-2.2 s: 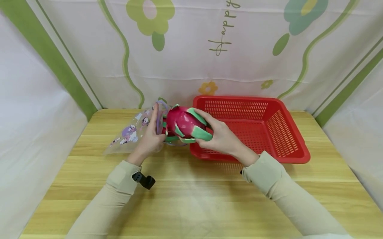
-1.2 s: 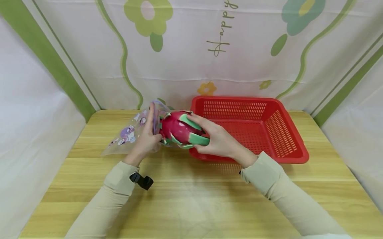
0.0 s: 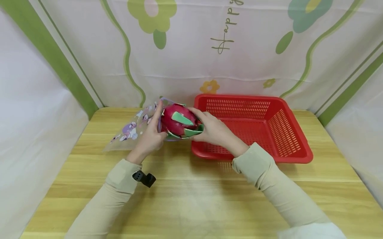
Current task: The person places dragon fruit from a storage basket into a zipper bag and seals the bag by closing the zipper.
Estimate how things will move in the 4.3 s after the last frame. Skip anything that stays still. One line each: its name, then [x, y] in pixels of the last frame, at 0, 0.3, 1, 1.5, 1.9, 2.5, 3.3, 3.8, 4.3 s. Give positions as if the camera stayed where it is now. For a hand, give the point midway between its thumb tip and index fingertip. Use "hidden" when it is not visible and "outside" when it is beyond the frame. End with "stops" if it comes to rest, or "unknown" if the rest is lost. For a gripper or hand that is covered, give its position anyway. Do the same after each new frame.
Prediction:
pink dragon fruit with green leaves: [178, 121] [177, 122] [177, 123] [174, 124] [172, 124] [168, 124] [166, 127] [157, 130] [151, 133]
right hand: [188, 124] [186, 125] [187, 124] [184, 126] [186, 128] [184, 124] [179, 129] [174, 130] [174, 127]

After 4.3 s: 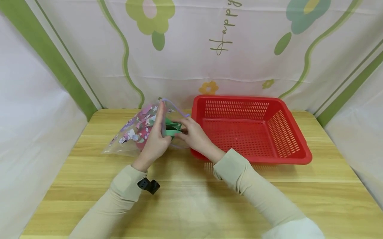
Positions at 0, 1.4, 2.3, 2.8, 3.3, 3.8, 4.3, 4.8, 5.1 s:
pink dragon fruit with green leaves: [150, 134] [144, 138] [138, 136] [137, 137] [137, 137] [140, 136] stops
left hand: [165, 118] [162, 118] [152, 114] [152, 115] [157, 118] [165, 134] [159, 147] [160, 144] [158, 146]
right hand: [172, 128] [168, 133] [168, 134] [176, 129] [173, 139] [175, 142] [171, 138] [163, 146] [162, 146]

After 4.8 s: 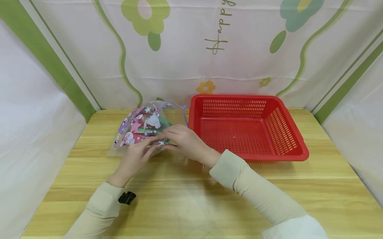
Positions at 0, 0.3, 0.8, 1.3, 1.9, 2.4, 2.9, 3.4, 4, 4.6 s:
left hand: [157, 143] [155, 146] [153, 148] [151, 145] [160, 144] [153, 142] [163, 140] [164, 136] [162, 135] [167, 133]
right hand: [160, 145] [160, 146] [158, 146] [167, 140] [164, 142] [169, 135] [171, 136] [171, 138] [175, 131] [174, 130]

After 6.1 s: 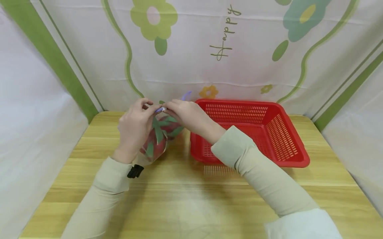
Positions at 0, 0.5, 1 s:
pink dragon fruit with green leaves: [172, 127] [177, 133] [177, 134]
right hand: [162, 112] [156, 105] [154, 106]

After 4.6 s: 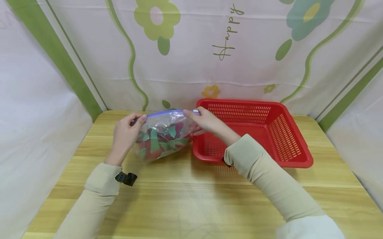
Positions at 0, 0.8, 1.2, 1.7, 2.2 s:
clear printed zipper bag: [164, 135] [158, 139] [158, 140] [157, 139] [149, 136]
pink dragon fruit with green leaves: [151, 146] [147, 144] [147, 145] [144, 140] [137, 132]
pink dragon fruit with green leaves: [178, 134] [171, 135] [172, 134] [171, 131] [160, 128]
left hand: [144, 117] [141, 127] [143, 131] [143, 134] [134, 134]
right hand: [188, 114] [172, 123] [170, 128] [165, 133] [160, 138]

